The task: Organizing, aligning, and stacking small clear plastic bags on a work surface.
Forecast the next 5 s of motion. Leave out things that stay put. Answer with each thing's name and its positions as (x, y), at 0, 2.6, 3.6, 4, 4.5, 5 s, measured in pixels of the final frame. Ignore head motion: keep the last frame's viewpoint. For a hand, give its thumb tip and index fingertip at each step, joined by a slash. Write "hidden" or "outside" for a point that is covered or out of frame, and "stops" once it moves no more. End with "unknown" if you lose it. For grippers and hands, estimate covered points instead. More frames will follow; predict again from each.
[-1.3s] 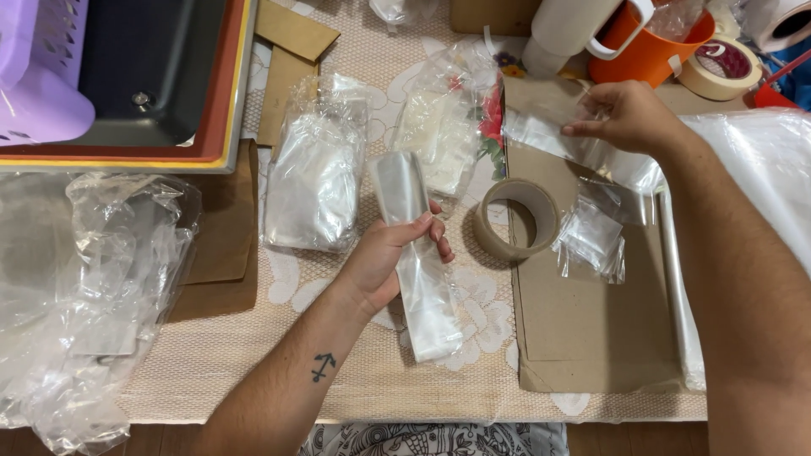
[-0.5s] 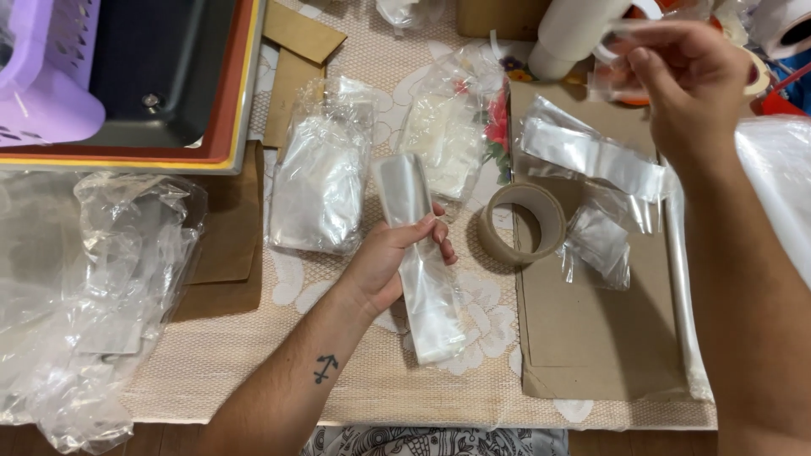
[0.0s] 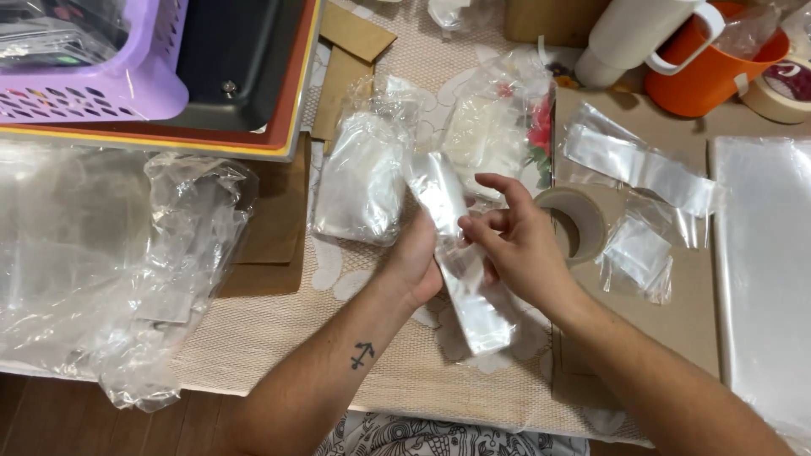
stack of long clear plastic bags: (459, 257) (474, 249) (478, 250) (476, 249) (483, 264) (474, 245)
single clear plastic bag: hidden (664, 279) (534, 155) (599, 268) (488, 257) hidden
left hand: (424, 175)/(479, 199) (479, 193)/(497, 202) (489, 215)/(502, 211) (479, 203)/(497, 196) (447, 178)/(502, 187) (477, 202)/(491, 194)
right hand: (465, 224)/(479, 180) (643, 189)/(619, 173) (536, 122)/(526, 118) (597, 178)/(573, 169) (479, 166)/(476, 162) (479, 215)/(521, 163)

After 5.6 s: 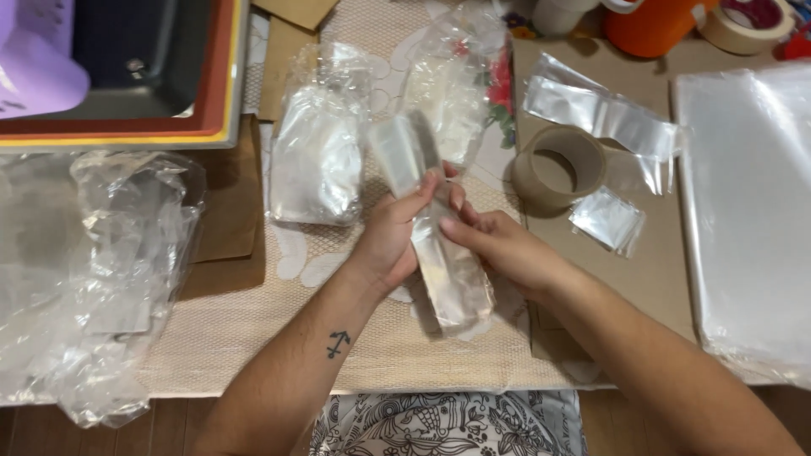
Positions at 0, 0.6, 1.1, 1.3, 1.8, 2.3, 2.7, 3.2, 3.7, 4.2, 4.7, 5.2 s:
stack of long clear plastic bags: (433, 225) (408, 221) (386, 202) (388, 204) (389, 210) (398, 211) (395, 209) (382, 198) stops
roll of brown packing tape: (559, 170) (560, 166) (484, 247) stops
thin pile of long clear plastic bags: (599, 117) (599, 117) (599, 117) (599, 117) (599, 117) (599, 117) (599, 117) (599, 117) (599, 117) (601, 120) (600, 124) (607, 49)
single clear plastic bag: hidden hidden hidden (587, 113) (605, 101) (401, 204) (400, 212) hidden hidden hidden hidden hidden
left hand: (428, 169)/(450, 169) (410, 167)/(424, 162) (395, 159)/(405, 151) (404, 160)/(407, 154) (401, 162)/(405, 156) (356, 133)/(414, 143) (354, 140)/(411, 152) (351, 146)/(384, 142) (365, 138)/(387, 136) (365, 139)/(386, 140) stops
right hand: (429, 237)/(440, 263) (526, 213)/(543, 202) (562, 139)/(569, 114) (570, 121)/(584, 92) (609, 72)/(614, 71) (405, 145)/(391, 126) (383, 151)/(390, 115) (389, 193)/(420, 121) (583, 119)/(590, 85) (578, 135)/(602, 96) (574, 119)/(596, 121) (619, 43)/(628, 45)

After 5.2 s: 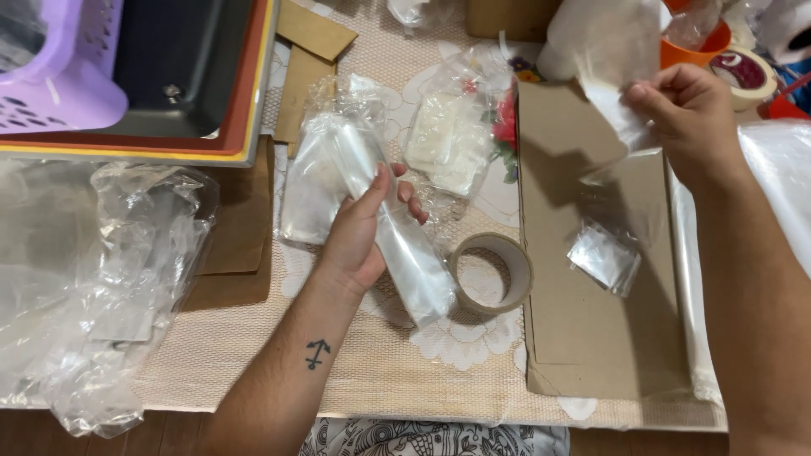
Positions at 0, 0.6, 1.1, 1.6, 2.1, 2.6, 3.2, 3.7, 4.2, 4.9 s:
stack of long clear plastic bags: (393, 225) (403, 223) (413, 220) (410, 227) (408, 216) (403, 215) (410, 223) (421, 235) (420, 238) (432, 245)
roll of brown packing tape: (489, 275) (489, 275) (489, 275) (489, 275) (489, 275) (489, 275) (489, 275) (496, 271) (583, 143) (579, 150)
thin pile of long clear plastic bags: (616, 101) (395, 213) (405, 221) hidden hidden hidden hidden hidden hidden hidden
left hand: (389, 167)/(404, 171) (400, 166)/(407, 169) (406, 177)/(410, 175) (416, 185)/(421, 186) (416, 183)/(424, 176) (384, 156)/(425, 169) (399, 168)/(434, 178) (440, 199)/(453, 200) (448, 211)/(452, 198) (446, 185)/(443, 211)
right hand: (626, 95)/(635, 97) (415, 176)/(426, 181) (453, 198)/(440, 157) (447, 212)/(419, 211) (415, 193)/(424, 193) (400, 199)/(405, 190) (438, 223)/(451, 221) (472, 325)/(469, 276) (565, 182)/(576, 165) (472, 255)/(478, 254)

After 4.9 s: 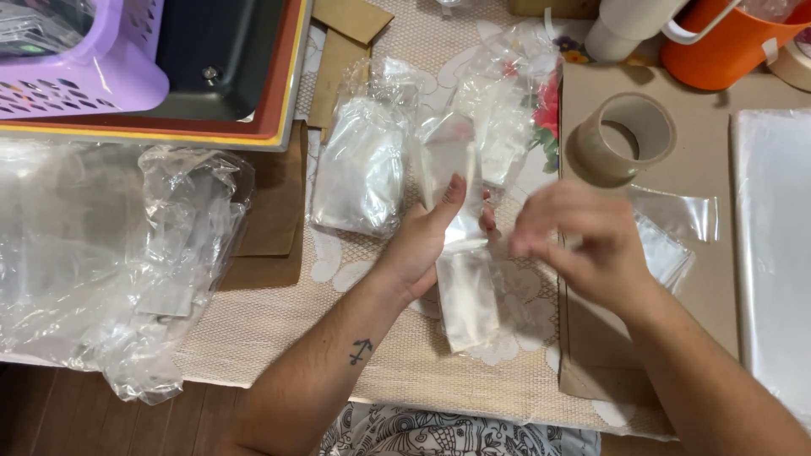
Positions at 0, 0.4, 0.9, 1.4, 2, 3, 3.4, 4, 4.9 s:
stack of long clear plastic bags: (460, 234) (465, 239) (476, 239) stops
left hand: (477, 172)/(472, 200) (484, 200)/(495, 202) (517, 238)/(505, 213) (508, 223)/(508, 217) (514, 228)/(512, 216) (484, 199)/(498, 211) (517, 231)/(512, 215) (486, 202)/(496, 209) (489, 195)/(498, 209)
right hand: (503, 246)/(509, 246) (529, 329)/(485, 310) (522, 220)/(517, 225) (545, 226)/(528, 245) (515, 220)/(509, 230) (522, 313)/(516, 315) (522, 222)/(521, 210) (516, 291)/(510, 300) (522, 269)/(516, 279)

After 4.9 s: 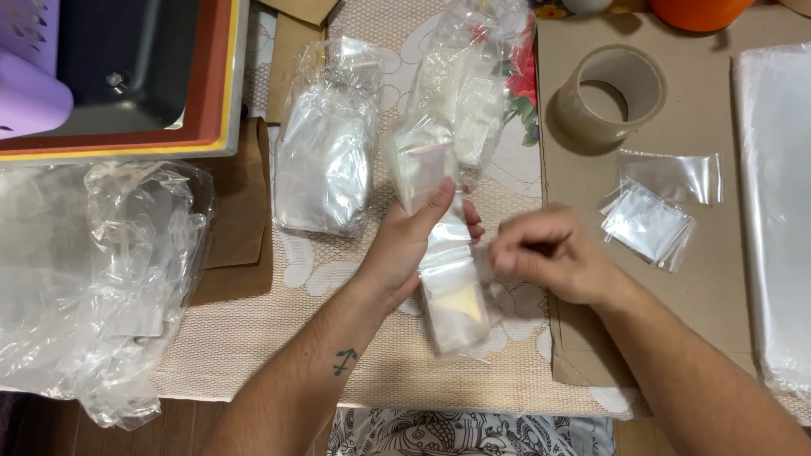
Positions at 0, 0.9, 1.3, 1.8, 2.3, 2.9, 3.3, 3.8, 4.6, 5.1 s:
left hand: (453, 183)/(469, 196) (460, 190)/(473, 203) (481, 208)/(482, 202) (482, 218)/(474, 203) (455, 192)/(468, 198) (443, 179)/(472, 201) (456, 194)/(466, 197) (483, 218)/(470, 198) (435, 180)/(453, 183) (492, 234)/(476, 199)
right hand: (493, 263)/(488, 273) (495, 252)/(487, 265) (501, 196)/(491, 202) (488, 200)/(487, 213) (510, 216)/(487, 235) (491, 251)/(482, 257) (525, 189)/(501, 204) (498, 191)/(494, 198) (484, 304)/(482, 297) (487, 203)/(488, 207)

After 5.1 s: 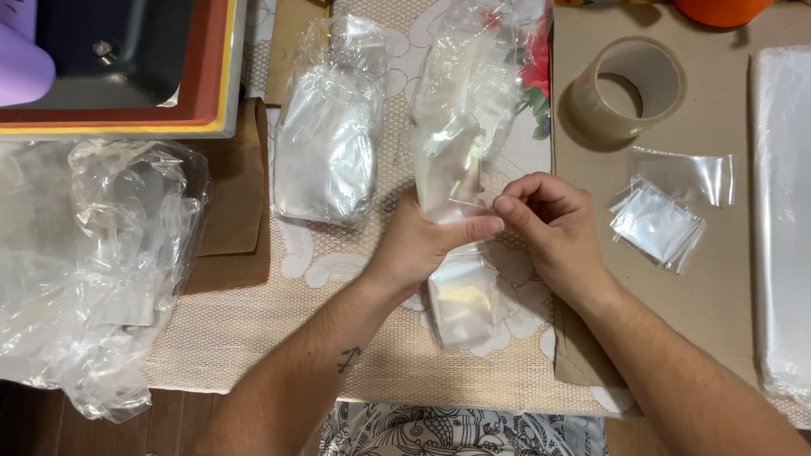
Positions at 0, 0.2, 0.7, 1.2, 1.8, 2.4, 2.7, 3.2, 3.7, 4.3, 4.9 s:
stack of long clear plastic bags: (456, 231) (453, 230) (444, 226) (439, 223) (434, 221) (461, 234) (450, 229) (448, 232) (443, 226) (436, 220) (442, 226)
left hand: (503, 230)/(487, 192) (498, 223)/(482, 189) (490, 210)/(473, 180) (469, 191)/(460, 174) (459, 182)/(452, 169) (507, 235)/(493, 205) (472, 187)/(477, 192) (490, 199)/(489, 193) (446, 165)/(460, 176) (460, 174)/(461, 178) (440, 166)/(460, 176)
right hand: (497, 197)/(498, 201) (498, 197)/(504, 188) (472, 226)/(485, 220) (482, 261)/(494, 258) (481, 327)/(481, 320) (487, 203)/(493, 209) (512, 246)/(515, 248) (518, 186)/(508, 197) (497, 241)/(491, 240) (509, 250)/(498, 247) (506, 257)/(504, 255)

